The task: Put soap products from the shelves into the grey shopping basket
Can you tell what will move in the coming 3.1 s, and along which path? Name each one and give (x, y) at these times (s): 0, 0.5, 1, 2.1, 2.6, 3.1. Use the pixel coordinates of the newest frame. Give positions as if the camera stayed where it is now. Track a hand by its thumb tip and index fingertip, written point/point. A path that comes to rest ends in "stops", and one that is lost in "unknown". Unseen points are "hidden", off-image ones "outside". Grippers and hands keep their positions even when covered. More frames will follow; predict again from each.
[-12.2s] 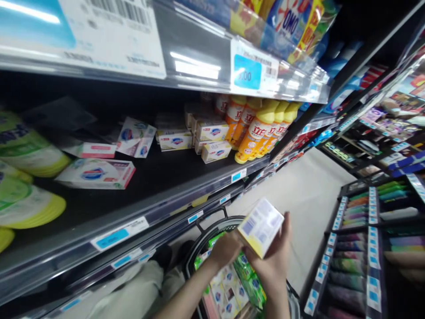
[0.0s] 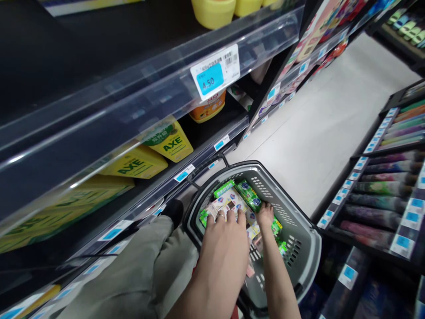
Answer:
green soap box: (255, 203) (255, 202) (255, 203) (265, 207) hidden hidden
right hand: (257, 212)/(263, 204) (254, 213)/(260, 203) (256, 204)/(259, 204) (240, 191)/(250, 187) (243, 189)/(247, 187) (257, 197)/(257, 199)

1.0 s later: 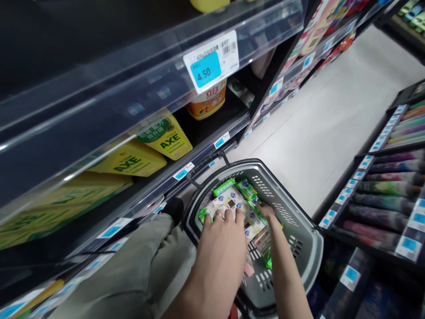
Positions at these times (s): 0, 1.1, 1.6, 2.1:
green soap box: (255, 202) (265, 207) hidden hidden
right hand: (256, 203)/(260, 203) (240, 190)/(250, 186) (244, 187)/(248, 186) (258, 196)/(258, 198)

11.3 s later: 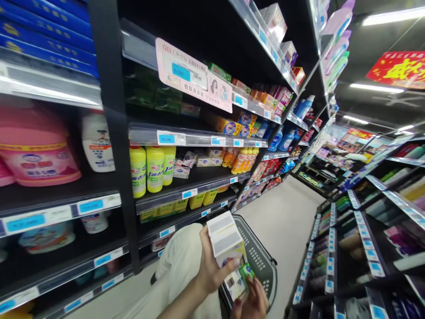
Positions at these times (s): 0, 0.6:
white and yellow soap box: (234, 284) (250, 261)
right hand: (230, 292)/(246, 272) (244, 274)/(253, 248)

